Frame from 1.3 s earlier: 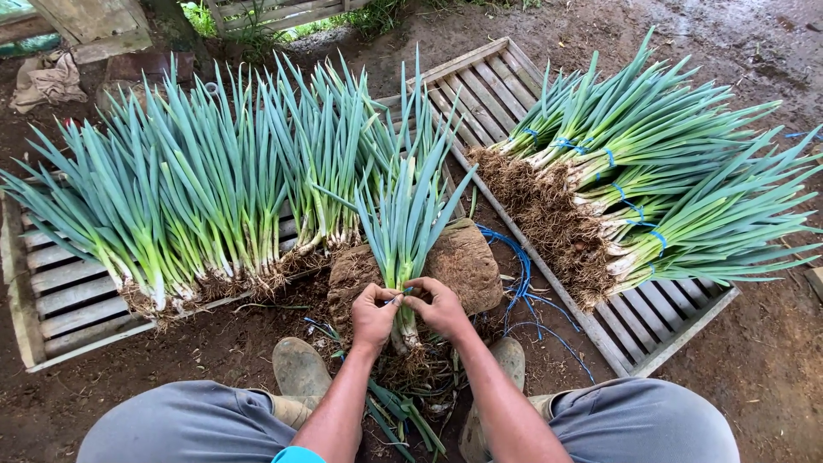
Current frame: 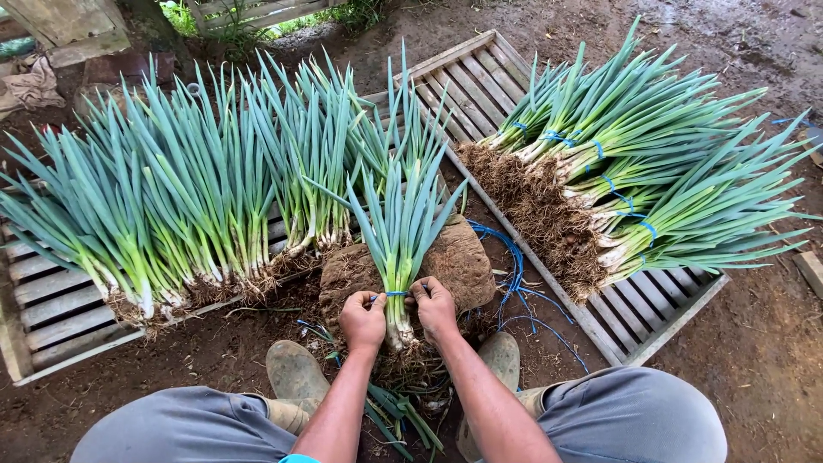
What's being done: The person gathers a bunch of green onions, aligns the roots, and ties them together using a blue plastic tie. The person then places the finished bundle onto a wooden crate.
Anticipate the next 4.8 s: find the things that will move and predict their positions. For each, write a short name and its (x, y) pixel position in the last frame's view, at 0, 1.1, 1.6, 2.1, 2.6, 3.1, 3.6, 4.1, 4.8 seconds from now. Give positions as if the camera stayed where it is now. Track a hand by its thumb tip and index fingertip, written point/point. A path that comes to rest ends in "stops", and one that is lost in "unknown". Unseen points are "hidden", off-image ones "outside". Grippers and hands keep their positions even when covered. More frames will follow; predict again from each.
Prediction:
left hand: (385, 297)/(380, 300) (388, 290)/(389, 294) (382, 292)/(381, 296) (391, 296)/(388, 290) stops
right hand: (417, 283)/(411, 288) (417, 277)/(408, 283) (424, 276)/(415, 281) (418, 275)/(412, 283) (412, 278)/(408, 286) (396, 286)/(398, 288) (401, 278)/(397, 271) (396, 291)/(397, 288) (400, 293)/(398, 294)

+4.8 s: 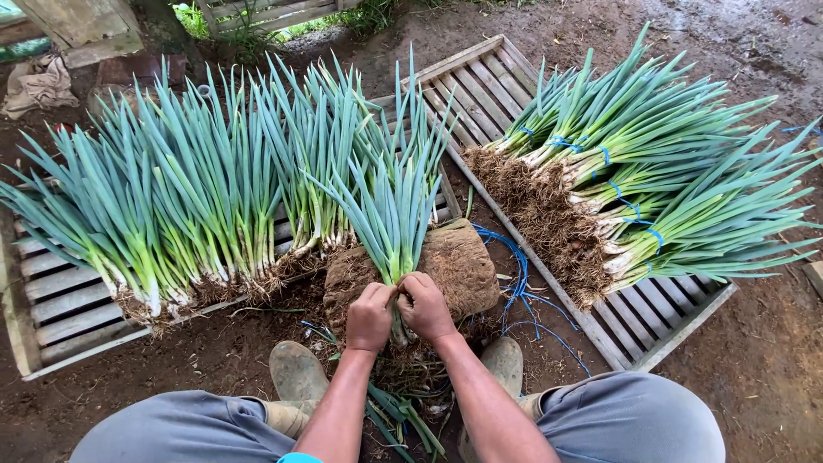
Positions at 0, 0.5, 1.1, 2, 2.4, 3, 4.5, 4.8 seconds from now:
bunch of green onions: (393, 243) (393, 243) (393, 241) (393, 243) (392, 243) (397, 243) (426, 264) (432, 262)
blue plastic tie: (396, 291) (395, 289) (395, 289) (396, 290) (394, 291) (398, 292) (418, 370) (421, 370)
left hand: (393, 295)/(398, 291) (393, 295)/(395, 294) (396, 293)/(396, 289) (394, 291)/(393, 290) (387, 294)/(387, 294) (384, 284)/(381, 285) (443, 336)/(435, 292) (445, 336)/(438, 293)
right hand: (404, 293)/(402, 294) (400, 291)/(400, 287) (401, 290)/(396, 289) (404, 291)/(404, 289) (407, 293)/(407, 289) (384, 304)/(412, 275) (483, 272)/(452, 238) (465, 289)/(463, 239)

